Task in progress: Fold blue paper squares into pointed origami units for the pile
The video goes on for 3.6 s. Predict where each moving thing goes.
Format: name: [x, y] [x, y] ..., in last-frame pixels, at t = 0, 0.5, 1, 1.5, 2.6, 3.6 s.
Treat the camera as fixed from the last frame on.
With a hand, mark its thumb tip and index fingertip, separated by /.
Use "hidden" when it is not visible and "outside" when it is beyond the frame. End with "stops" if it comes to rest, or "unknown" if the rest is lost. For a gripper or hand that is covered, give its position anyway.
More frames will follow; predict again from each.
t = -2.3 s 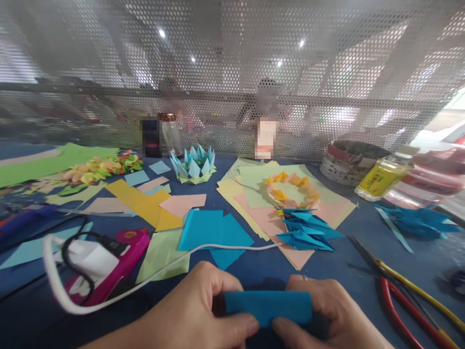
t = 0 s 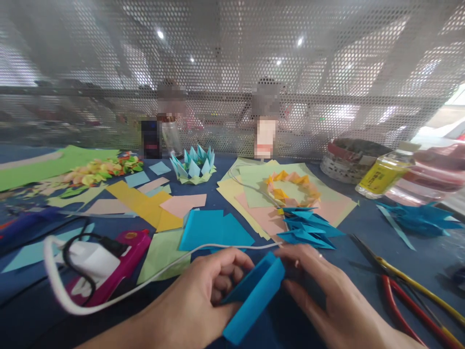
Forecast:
blue origami paper square: [254, 296] [261, 294] [260, 289] [261, 280] [261, 306] [264, 309]
left hand: [260, 307]/[256, 276] [242, 307]/[253, 265] [240, 306]/[250, 329] [235, 300]/[258, 310] [242, 327]/outside [250, 307]/[250, 326]
right hand: [287, 278]/[279, 266] [283, 312]/[269, 327] [280, 309]/[279, 332] [271, 309]/[279, 316] [273, 316]/[278, 322] [276, 314]/[279, 328]

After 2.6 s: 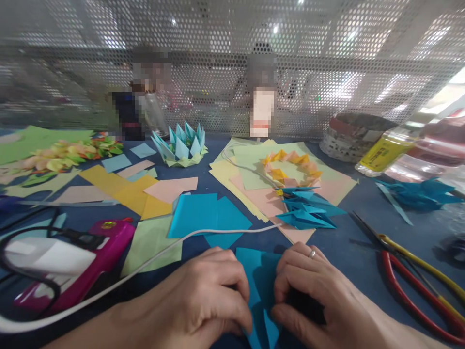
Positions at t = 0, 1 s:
left hand: [242, 314]/[250, 343] [250, 293]/[251, 314]

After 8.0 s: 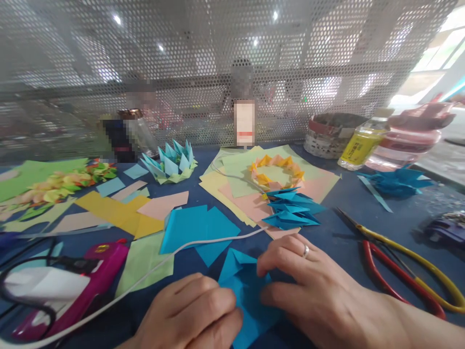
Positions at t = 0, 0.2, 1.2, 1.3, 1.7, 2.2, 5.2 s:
blue origami paper square: [248, 297] [251, 297] [254, 312] [254, 313] [251, 318] [251, 312] [246, 299]
left hand: [226, 312]/[243, 321] [254, 308]/[253, 297] [239, 321]/[236, 345] [241, 322]/[237, 347] [236, 319]/[239, 343] [232, 313]/[238, 340] unknown
right hand: [282, 280]/[271, 306] [284, 287]/[270, 315] [278, 343]/outside outside outside outside/[268, 346] [260, 316]/[271, 315]

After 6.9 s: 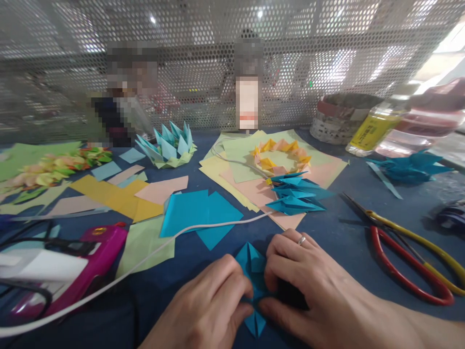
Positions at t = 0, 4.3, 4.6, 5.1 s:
left hand: [234, 295]/[249, 304] [254, 302]/[262, 282] [240, 298]/[250, 300] [241, 286]/[242, 304]
right hand: [264, 300]/[277, 300] [281, 287]/[275, 282] [273, 308]/[272, 283] [267, 316]/[269, 279]

